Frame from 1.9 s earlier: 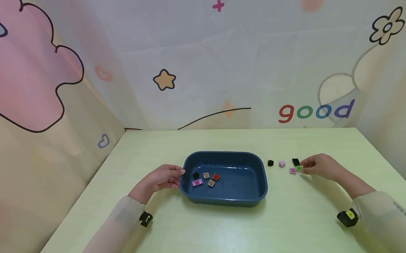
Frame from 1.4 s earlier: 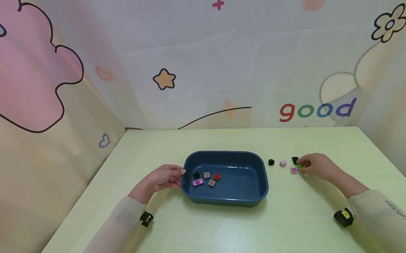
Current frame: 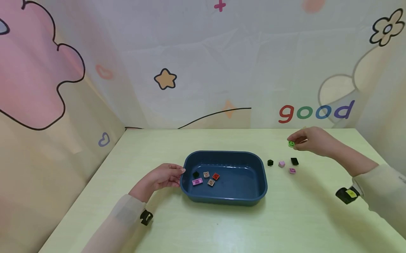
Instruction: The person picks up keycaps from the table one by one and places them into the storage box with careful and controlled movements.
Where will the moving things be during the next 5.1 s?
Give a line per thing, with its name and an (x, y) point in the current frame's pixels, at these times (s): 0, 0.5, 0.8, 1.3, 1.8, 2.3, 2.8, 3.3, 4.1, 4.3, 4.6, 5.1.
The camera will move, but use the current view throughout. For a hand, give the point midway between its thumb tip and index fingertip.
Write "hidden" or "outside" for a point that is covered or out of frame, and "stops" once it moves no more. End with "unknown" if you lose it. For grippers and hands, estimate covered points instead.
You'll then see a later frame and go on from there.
green keycap: (291, 144) (274, 139) (257, 135) (239, 141) (227, 144) (215, 150) (206, 157) (201, 165) (202, 169) stops
right hand: (287, 144) (270, 139) (256, 136) (238, 141) (227, 143) (215, 148) (207, 155) (202, 162) stops

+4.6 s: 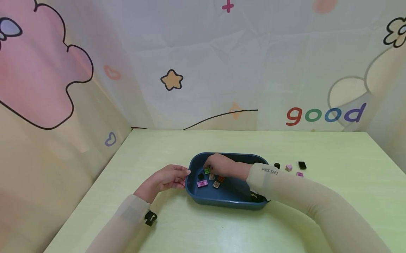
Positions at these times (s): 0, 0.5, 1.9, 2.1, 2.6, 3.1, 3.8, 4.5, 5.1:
right hand: (209, 167) (209, 165) (229, 146) (235, 140) (256, 137) (280, 142) (295, 164) (298, 172) (296, 172)

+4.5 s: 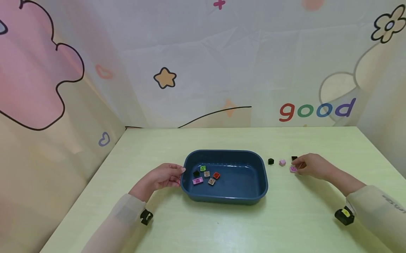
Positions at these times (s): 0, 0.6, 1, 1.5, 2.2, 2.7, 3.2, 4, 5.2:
pink keycap: (293, 169) (293, 169) (292, 161) (280, 150) (252, 145) (230, 150) (212, 161) (199, 179) (197, 191)
right hand: (291, 166) (290, 167) (288, 160) (277, 150) (251, 145) (230, 149) (214, 160) (201, 175) (198, 187)

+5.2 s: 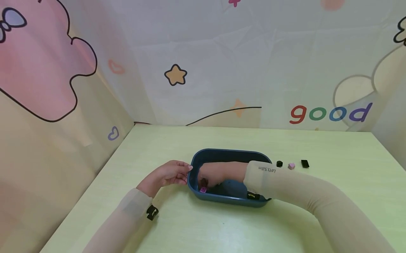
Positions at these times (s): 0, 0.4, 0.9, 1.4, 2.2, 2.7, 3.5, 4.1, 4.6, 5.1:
black keycap: (304, 164) (304, 164) (304, 164) (304, 164) (304, 164) (305, 161) (305, 161) (307, 153) (309, 145) (293, 140)
right hand: (205, 186) (205, 173) (239, 141) (291, 141) (302, 156) (301, 163) (303, 162) unknown

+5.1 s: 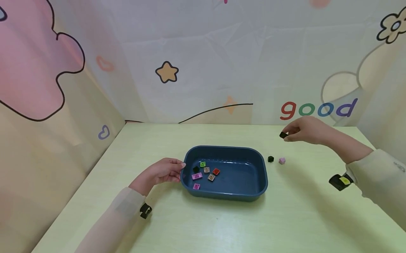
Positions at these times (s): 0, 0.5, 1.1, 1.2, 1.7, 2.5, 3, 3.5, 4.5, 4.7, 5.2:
black keycap: (283, 135) (259, 130) (228, 141) (225, 146) (211, 168) (208, 184) (208, 186) stops
right hand: (281, 137) (258, 133) (229, 142) (225, 146) (213, 165) (210, 181) (210, 184) (208, 181) (241, 145) (251, 144) (275, 144)

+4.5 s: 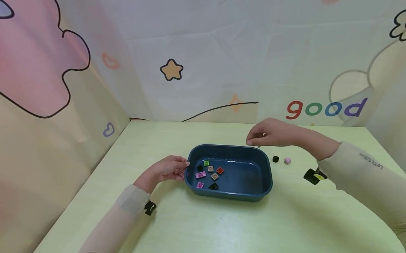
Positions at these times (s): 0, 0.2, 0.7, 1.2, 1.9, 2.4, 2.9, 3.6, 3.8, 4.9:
pink keycap: (287, 160) (287, 160) (287, 160) (287, 160) (287, 160) (287, 161) (288, 159) (291, 143) (288, 140) (247, 142)
right hand: (246, 145) (256, 144) (281, 144) (290, 150) (287, 157) (283, 159) (284, 158) (286, 145) (284, 142) (245, 143)

